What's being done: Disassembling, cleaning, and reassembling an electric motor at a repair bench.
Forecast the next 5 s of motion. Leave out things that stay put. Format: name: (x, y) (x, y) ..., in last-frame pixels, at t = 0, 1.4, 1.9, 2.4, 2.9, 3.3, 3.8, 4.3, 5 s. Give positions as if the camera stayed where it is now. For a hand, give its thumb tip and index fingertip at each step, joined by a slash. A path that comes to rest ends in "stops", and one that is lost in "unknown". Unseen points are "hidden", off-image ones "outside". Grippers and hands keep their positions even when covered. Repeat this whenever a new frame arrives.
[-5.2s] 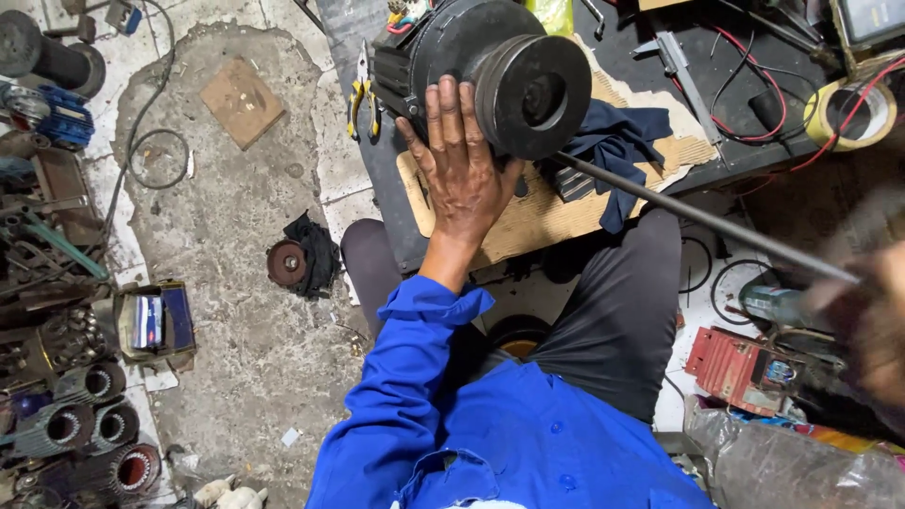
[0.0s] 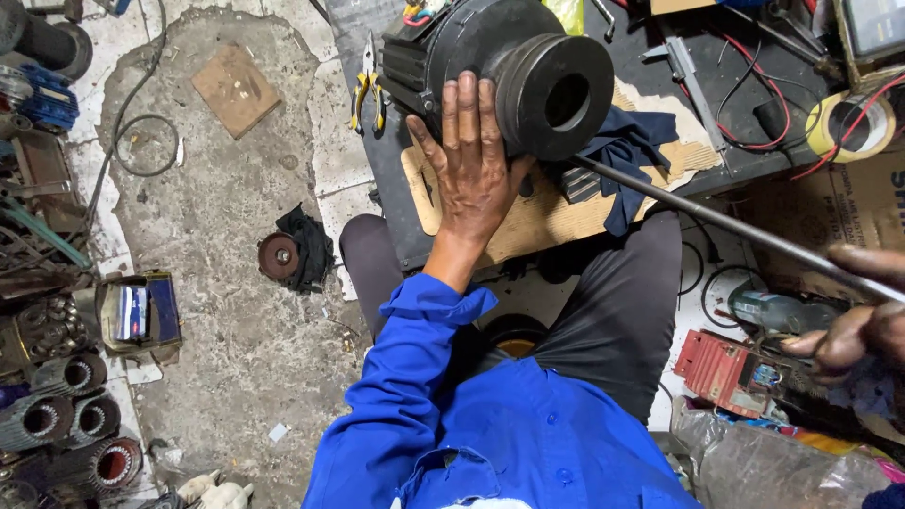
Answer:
T-handle socket wrench: (749, 235) (765, 223) (717, 220) (713, 239) (736, 220) (733, 211) (714, 236) (756, 209) (723, 216)
right hand: (893, 306)/(843, 250) (889, 302)/(899, 280) outside (812, 265)/(757, 208) (850, 328)/(870, 333) outside/(886, 319) (764, 335)/(720, 283) outside (880, 322)/outside

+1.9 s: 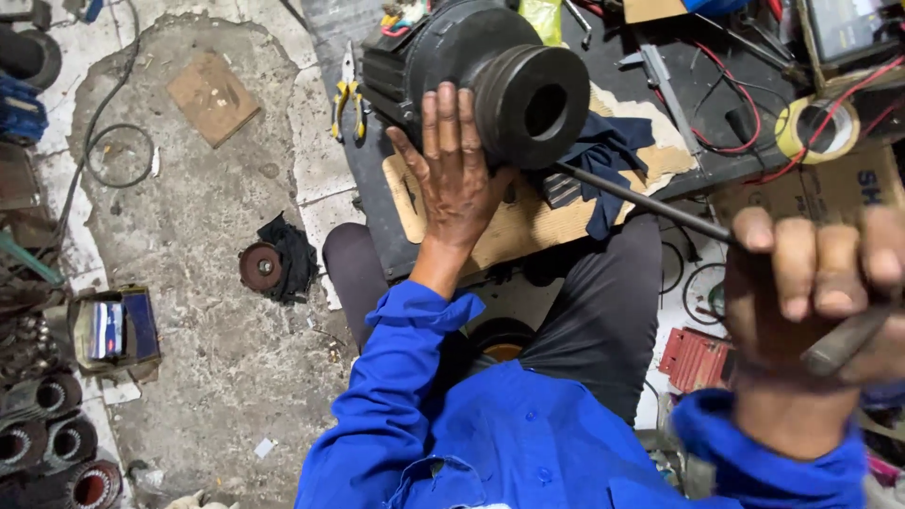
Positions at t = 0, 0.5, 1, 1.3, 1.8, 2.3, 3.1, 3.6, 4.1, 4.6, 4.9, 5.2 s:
T-handle socket wrench: (700, 226) (696, 246) (717, 224) (716, 219) (697, 242) (738, 217) (704, 220) (708, 236) (710, 227) (719, 221) (702, 237) (705, 244)
left hand: (519, 151)/(466, 98) (511, 150)/(462, 99) (515, 154)/(467, 95) (523, 141)/(463, 94) (531, 144)/(462, 98) (534, 143)/(461, 91) (537, 143)/(460, 89) (517, 143)/(455, 97) (515, 144)/(457, 97) (512, 146)/(457, 97) (518, 143)/(455, 99) (519, 143)/(455, 98)
right hand: outside/(886, 265) (791, 270)/(737, 214) (828, 328)/(846, 333) (896, 325)/(863, 323) (748, 339)/(704, 288) outside (856, 323)/outside (725, 225)/(748, 230) (734, 241)/(815, 210) (743, 235)/(835, 201) (729, 245)/(828, 205) (717, 238)/(762, 202)

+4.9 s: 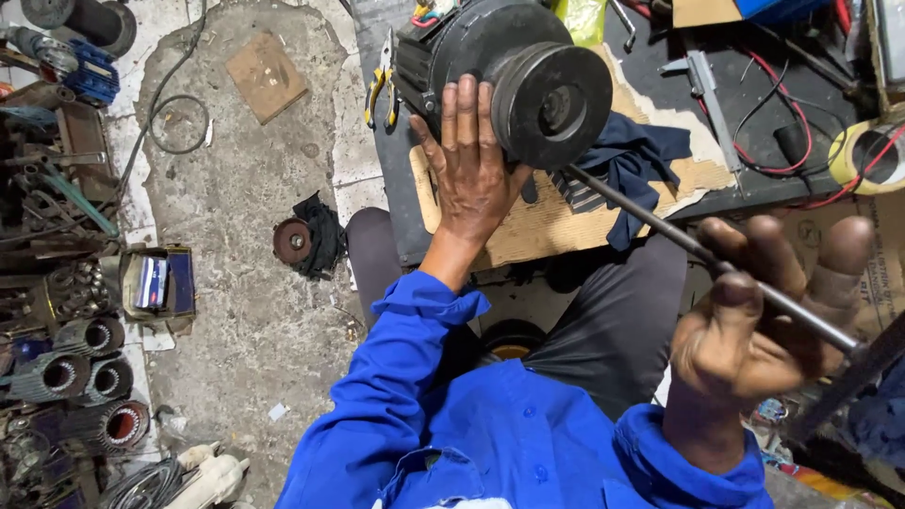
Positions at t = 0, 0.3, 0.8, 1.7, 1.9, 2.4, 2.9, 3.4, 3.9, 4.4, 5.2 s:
T-handle socket wrench: (714, 259) (709, 265) (735, 260) (757, 230) (768, 226) (762, 205) (770, 229) (776, 235) (782, 199) (749, 223) (719, 208)
left hand: (546, 145)/(483, 96) (546, 145)/(484, 95) (550, 150)/(485, 97) (548, 143)/(490, 97) (537, 142)/(461, 95) (528, 133)/(466, 100) (530, 140)/(469, 101) (516, 140)/(457, 104) (520, 142)/(462, 102) (519, 163)/(509, 157) (538, 162)/(522, 137)
right hand: (742, 270)/(854, 239) (722, 260)/(774, 228) (760, 258)/(813, 251) (817, 218)/(843, 222) (872, 224)/(890, 228) (836, 191)/(859, 196) (864, 223)/(876, 223) (880, 225)/(875, 223) (866, 192)/(888, 204) (872, 214)/(875, 215) (803, 191)/(799, 193)

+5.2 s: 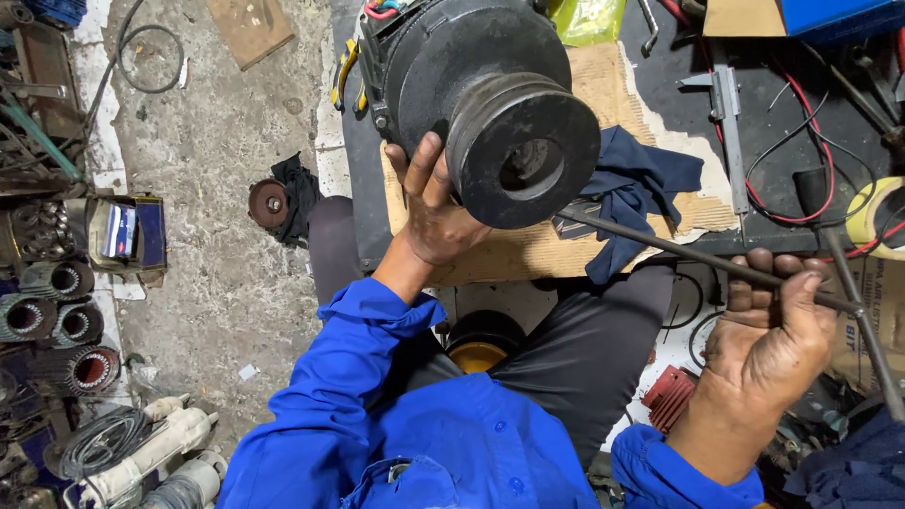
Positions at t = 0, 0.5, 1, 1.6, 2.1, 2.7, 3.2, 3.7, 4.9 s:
T-handle socket wrench: (714, 260) (726, 260) (825, 146) (698, 179) stops
navy blue rag: (632, 181) (632, 181) (632, 181) (632, 181) (632, 181) (632, 181) (632, 181) (632, 181) (600, 176)
steel bolt: hidden hidden hidden (563, 232) (557, 231) (548, 236) (617, 227) (662, 239) hidden
left hand: (517, 190)/(498, 164) (508, 187)/(494, 168) (507, 187)/(494, 162) (505, 190)/(504, 179) (504, 190)/(505, 179) (512, 196)/(509, 178) (506, 204)/(500, 179) (503, 203)/(493, 167) (456, 150)/(392, 144)
right hand: (810, 270)/(805, 268) (820, 273)/(818, 267) (804, 113)/(815, 77) (554, 181)/(554, 179) (548, 194)/(550, 217) (553, 189)/(546, 233) (629, 229)/(620, 225) (662, 236)/(672, 232) (620, 165)/(612, 150)

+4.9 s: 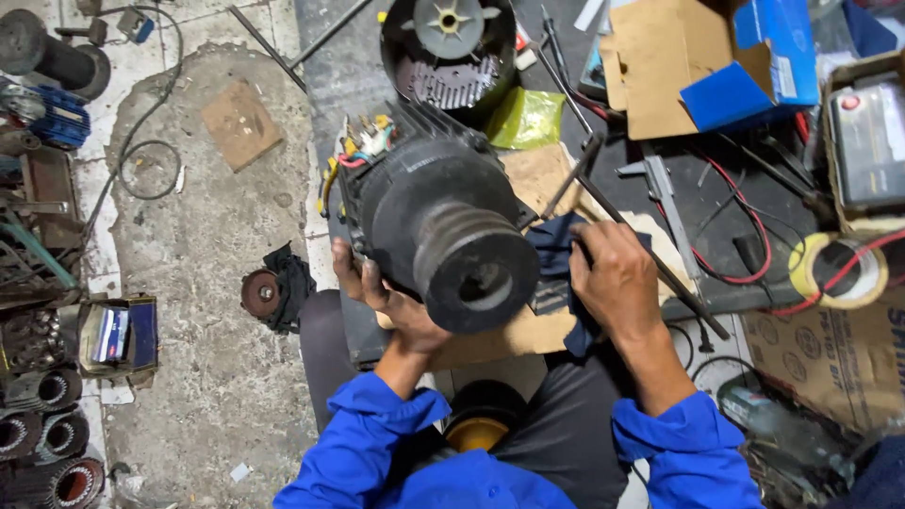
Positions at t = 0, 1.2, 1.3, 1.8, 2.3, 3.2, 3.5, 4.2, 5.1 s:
black electric motor with pulley: (436, 209) (442, 192) (441, 189) (433, 224) (428, 215) (443, 189) (435, 201) (439, 218) (432, 236)
navy blue rag: (561, 254) (567, 239) (576, 237) (576, 237) (569, 236) (562, 259) (586, 298) stops
steel bolt: hidden hidden (596, 166) hidden hidden hidden (588, 226) hidden hidden
left hand: (427, 255)/(371, 259) (471, 260)/(408, 231) (471, 251)/(407, 223) (460, 265)/(417, 245) (449, 292)/(403, 272) (453, 250)/(370, 227) (477, 257)/(364, 230) (445, 302)/(341, 240) (457, 289)/(367, 220)
right hand: (578, 243)/(569, 231) (575, 229)/(575, 213) (582, 187)/(587, 171) (603, 127)/(608, 121) (563, 247)/(574, 224) (572, 239)/(580, 235) (588, 234)/(591, 234) (531, 294)/(532, 286) (495, 301)/(497, 313)

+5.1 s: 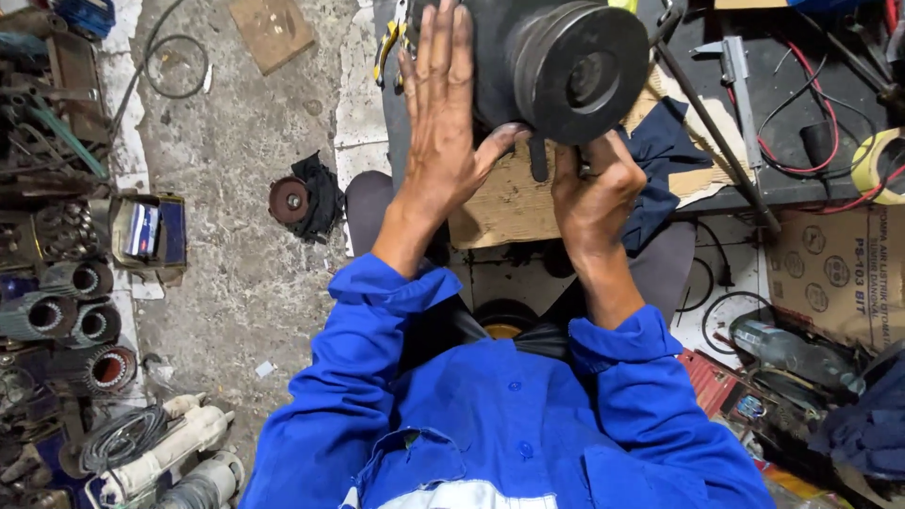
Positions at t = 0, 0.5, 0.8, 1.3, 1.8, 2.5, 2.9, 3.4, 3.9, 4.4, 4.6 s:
black electric motor with pulley: (523, 54) (533, 59) (531, 61) (537, 63) (536, 64) (541, 63) (547, 65) (545, 64) (535, 62) (530, 56) (527, 55)
left hand: (535, 125)/(462, 25) (540, 139)/(475, 27) (544, 133)/(476, 27) (547, 136)/(478, 30) (545, 139)/(478, 29) (555, 137)/(486, 33) (550, 143)/(491, 31) (558, 142)/(491, 31) (549, 138)/(483, 26) (543, 138)/(479, 23) (541, 142)/(479, 22)
right hand: (575, 134)/(574, 150) (569, 130)/(597, 156) (574, 136)/(598, 161) (567, 135)/(598, 156) (570, 135)/(590, 175) (568, 138)/(597, 161) (568, 143)/(603, 153) (557, 132)/(572, 153) (568, 135)/(570, 144) (562, 136)/(593, 140) (563, 139)/(591, 150)

